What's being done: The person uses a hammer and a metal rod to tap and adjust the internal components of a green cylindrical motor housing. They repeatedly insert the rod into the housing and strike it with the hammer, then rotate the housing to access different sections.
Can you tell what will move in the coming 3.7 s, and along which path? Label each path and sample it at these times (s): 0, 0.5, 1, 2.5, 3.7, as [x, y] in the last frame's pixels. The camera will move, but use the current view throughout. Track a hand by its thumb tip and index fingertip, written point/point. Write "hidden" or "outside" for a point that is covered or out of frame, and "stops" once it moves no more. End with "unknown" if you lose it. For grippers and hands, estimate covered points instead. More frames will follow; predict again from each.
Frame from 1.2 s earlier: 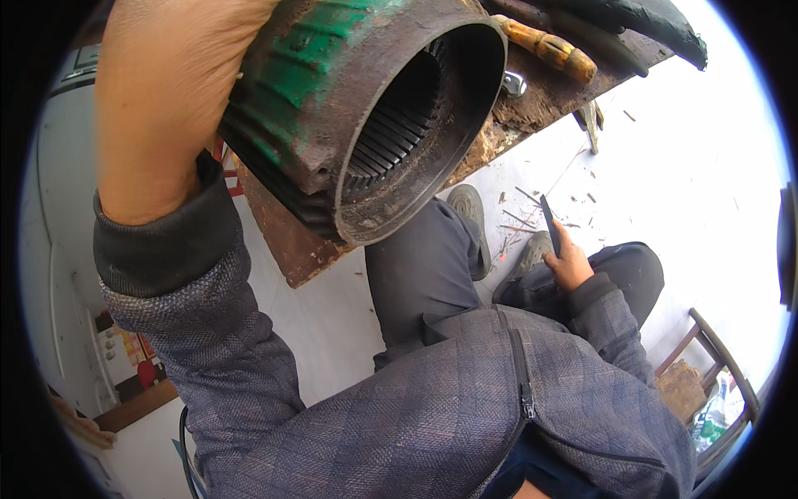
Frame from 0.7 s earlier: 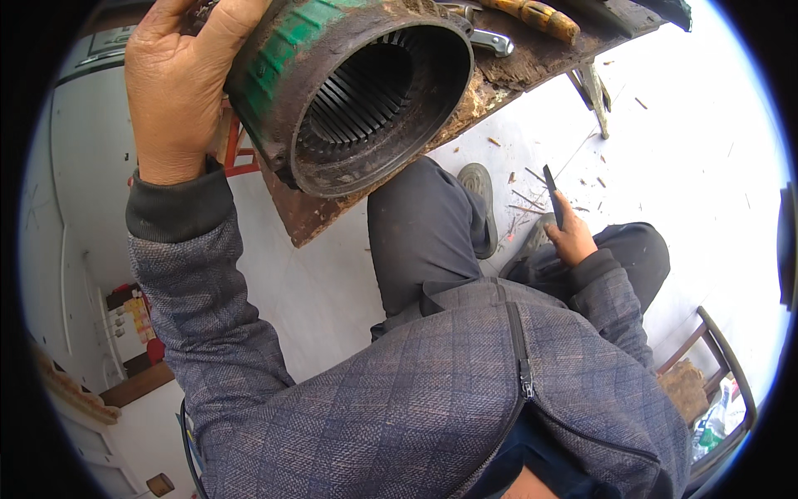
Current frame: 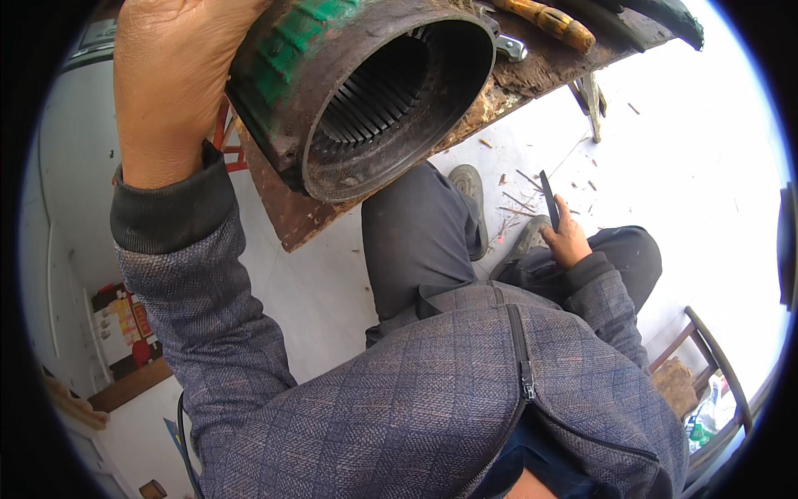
green cylindrical motor housing: [362, 90] [365, 87] [333, 94] [339, 79] [328, 92]
right hand: [545, 228]/[557, 195] [543, 229]/[555, 197] [537, 233]/[546, 202] [591, 3]/outside [612, 210]/[609, 176]

